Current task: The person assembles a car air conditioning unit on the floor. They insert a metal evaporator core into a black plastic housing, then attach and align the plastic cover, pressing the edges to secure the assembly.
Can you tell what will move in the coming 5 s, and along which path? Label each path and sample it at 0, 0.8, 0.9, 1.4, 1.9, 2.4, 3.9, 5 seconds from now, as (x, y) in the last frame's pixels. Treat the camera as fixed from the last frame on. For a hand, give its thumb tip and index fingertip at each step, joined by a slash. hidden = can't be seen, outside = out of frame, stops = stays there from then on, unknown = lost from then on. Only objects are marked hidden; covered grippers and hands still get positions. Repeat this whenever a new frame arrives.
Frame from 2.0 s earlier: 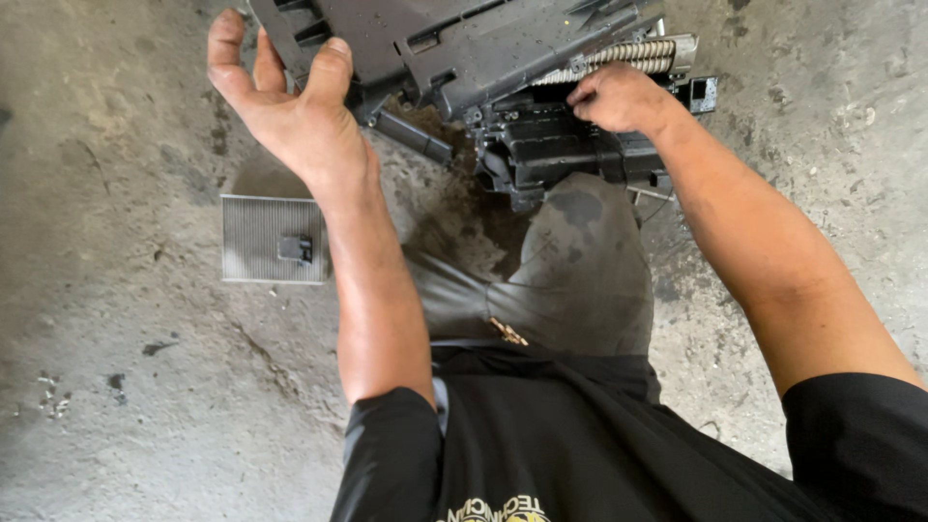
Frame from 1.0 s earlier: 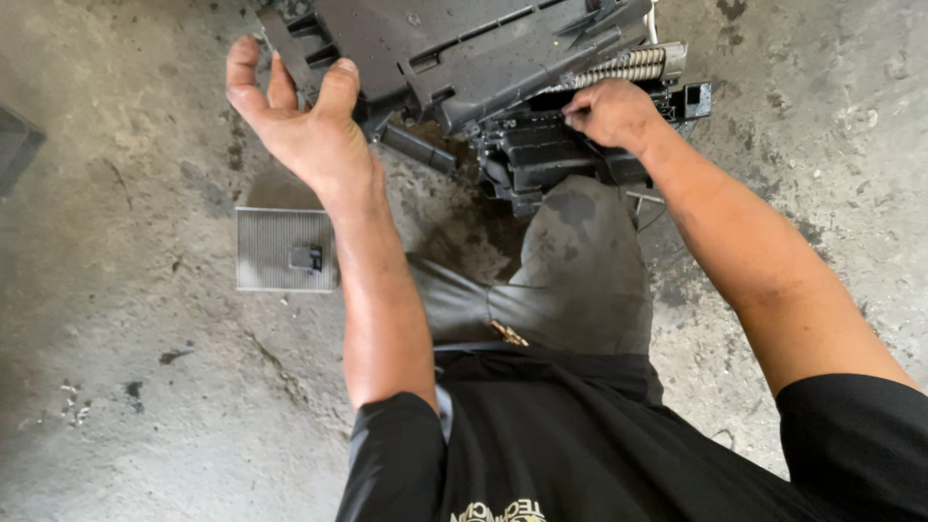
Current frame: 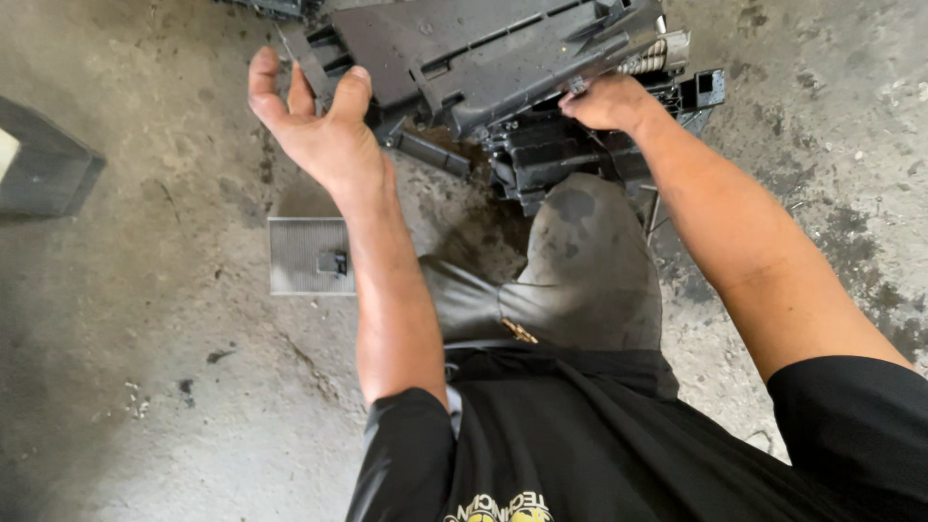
black plastic housing cover: (486, 55) (474, 65) (470, 66) (470, 70) (493, 56) (601, 53) (574, 58) (555, 72)
left hand: (359, 76)/(267, 49) (349, 86)/(253, 62) (350, 88)/(253, 66) (347, 96)/(249, 74) (349, 87)/(250, 61) (436, 53)/outside (435, 94)/(387, 45) (417, 85)/(396, 80)
right hand: (562, 104)/(562, 93) (576, 94)/(573, 91) (579, 94)/(576, 92) (567, 96)/(570, 88) (572, 90)/(578, 89) (898, 32)/(820, 29) (722, 42)/(732, 13) (707, 40)/(716, 34)

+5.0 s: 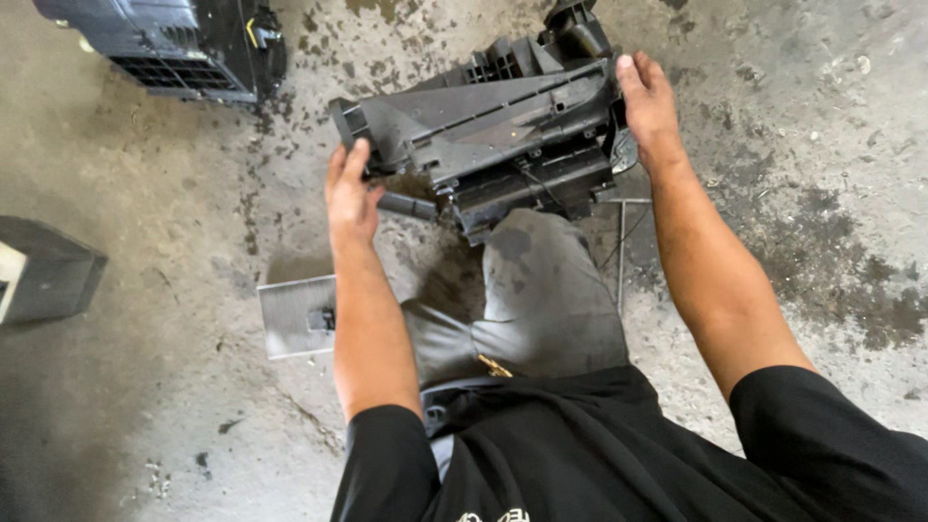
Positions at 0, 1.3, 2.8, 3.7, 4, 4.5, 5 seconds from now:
black plastic housing cover: (486, 110) (497, 104) (490, 86) stops
left hand: (360, 145)/(344, 142) (371, 138)/(366, 126) (360, 123)/(362, 109) (356, 126)/(351, 106) (363, 107)/(368, 106) (368, 97)/(362, 99) (371, 111)/(359, 95)
right hand: (619, 58)/(632, 48) (634, 63)/(639, 52) (629, 24)/(624, 17) (603, 46)/(620, 17) (599, 34)/(619, 34) (615, 22)/(636, 14) (607, 55)/(626, 26)

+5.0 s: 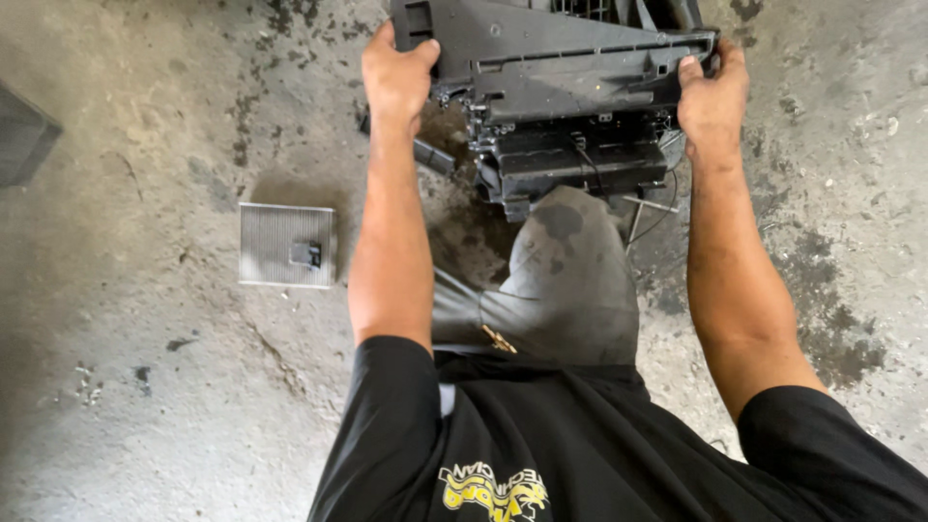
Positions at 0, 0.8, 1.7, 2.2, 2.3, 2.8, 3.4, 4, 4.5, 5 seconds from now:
black plastic housing cover: (563, 61) (557, 64) (557, 63) (555, 56) (558, 57) (550, 89) (559, 138) stops
black plastic AC housing: (577, 164) (577, 164) (577, 164) (577, 164) (577, 164) (572, 191) (571, 232) stops
left hand: (431, 46)/(422, 25) (430, 43)/(425, 29) (441, 42)/(401, 18) (446, 43)/(411, 27) (445, 35)/(389, 16) (447, 92)/(402, 66) (453, 185)/(420, 166) (443, 146)/(426, 142) (434, 142)/(401, 123) (432, 147)/(378, 119)
right hand: (686, 56)/(712, 31) (662, 83)/(700, 47) (684, 87)/(718, 60) (653, 65)/(692, 11) (652, 69)/(686, 17) (654, 49)/(661, 51) (649, 152)/(645, 145) (648, 156)/(645, 150) (658, 148)/(657, 146) (698, 106)/(717, 94)

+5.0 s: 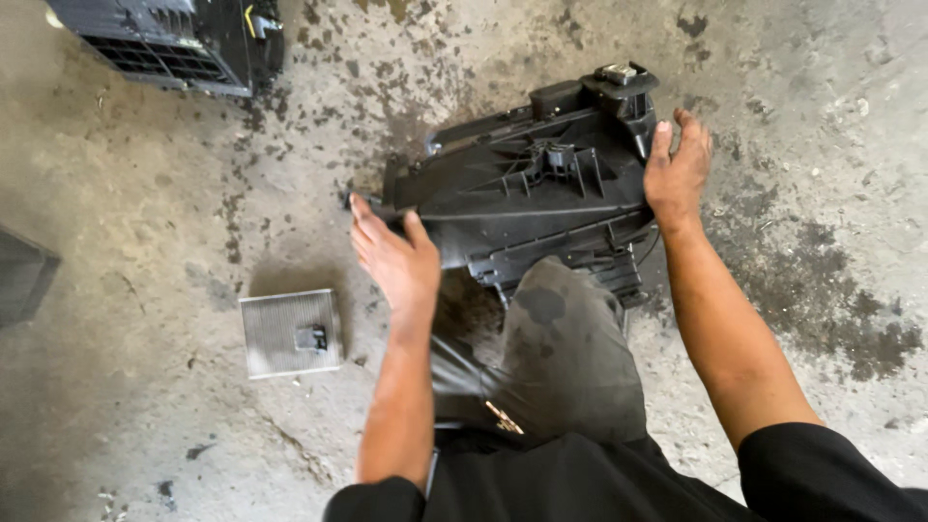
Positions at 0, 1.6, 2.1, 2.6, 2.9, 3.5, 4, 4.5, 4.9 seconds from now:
black plastic housing cover: (529, 186) (534, 184) (509, 109) (503, 102) (521, 97) (543, 136) (583, 161) (564, 137) (568, 143)
black plastic AC housing: (568, 270) (566, 265) (559, 186) (558, 184) (556, 186) (624, 214) (643, 226) (573, 207) (525, 179)
left hand: (411, 217)/(353, 201) (518, 153)/(494, 130) (516, 100)/(485, 60) (376, 110)/(341, 113) (384, 121)/(368, 118) (491, 229)/(457, 211) (463, 243)/(437, 218) (468, 230)/(457, 205) (473, 234)/(462, 206)
right hand: (664, 128)/(679, 113) (592, 93)/(646, 35) (594, 57)/(605, 55) unknown

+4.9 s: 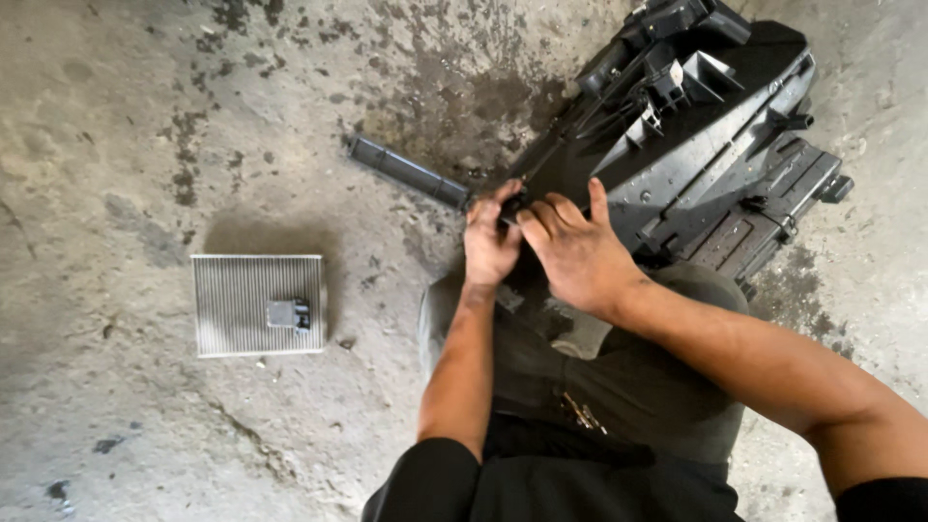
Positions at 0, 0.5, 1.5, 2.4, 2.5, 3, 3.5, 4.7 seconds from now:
black plastic housing cover: (674, 138) (665, 141) (668, 142) (661, 158) (663, 157) (658, 157) (648, 154) (699, 155)
left hand: (518, 218)/(515, 185) (550, 255)/(509, 189) (538, 246)/(527, 203) (534, 243)/(522, 201) (537, 245)/(525, 203) (539, 241)/(516, 208) (546, 246)/(514, 204) (617, 269)/(600, 222)
right hand: (551, 258)/(529, 213) (575, 272)/(537, 236) (572, 276)/(539, 239) (749, 48)/(731, 54) (692, 77)/(689, 81) (661, 97)/(671, 91) (640, 112)/(641, 101) unknown

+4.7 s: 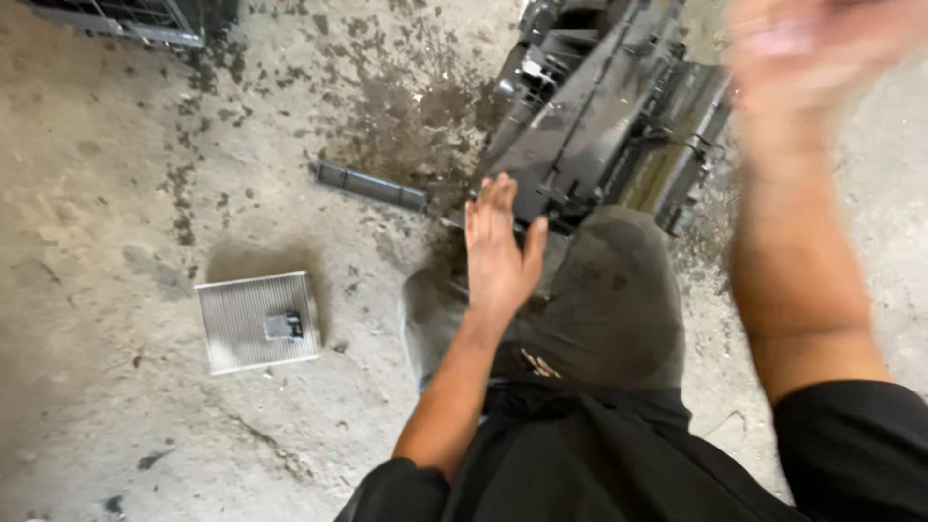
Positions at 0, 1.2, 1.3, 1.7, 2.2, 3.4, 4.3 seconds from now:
black plastic housing cover: (573, 109) (547, 141) (555, 135) (589, 123) (573, 95) (603, 91) (585, 98)
black plastic AC housing: (670, 145) (649, 165) (652, 165) (676, 151) (653, 130) (651, 134) (659, 134)
left hand: (532, 224)/(504, 184) (538, 205)/(520, 170) (544, 206)/(518, 167) (595, 190)/(550, 117) (590, 173)/(561, 66) (610, 158)/(586, 51) (590, 174)/(569, 76)

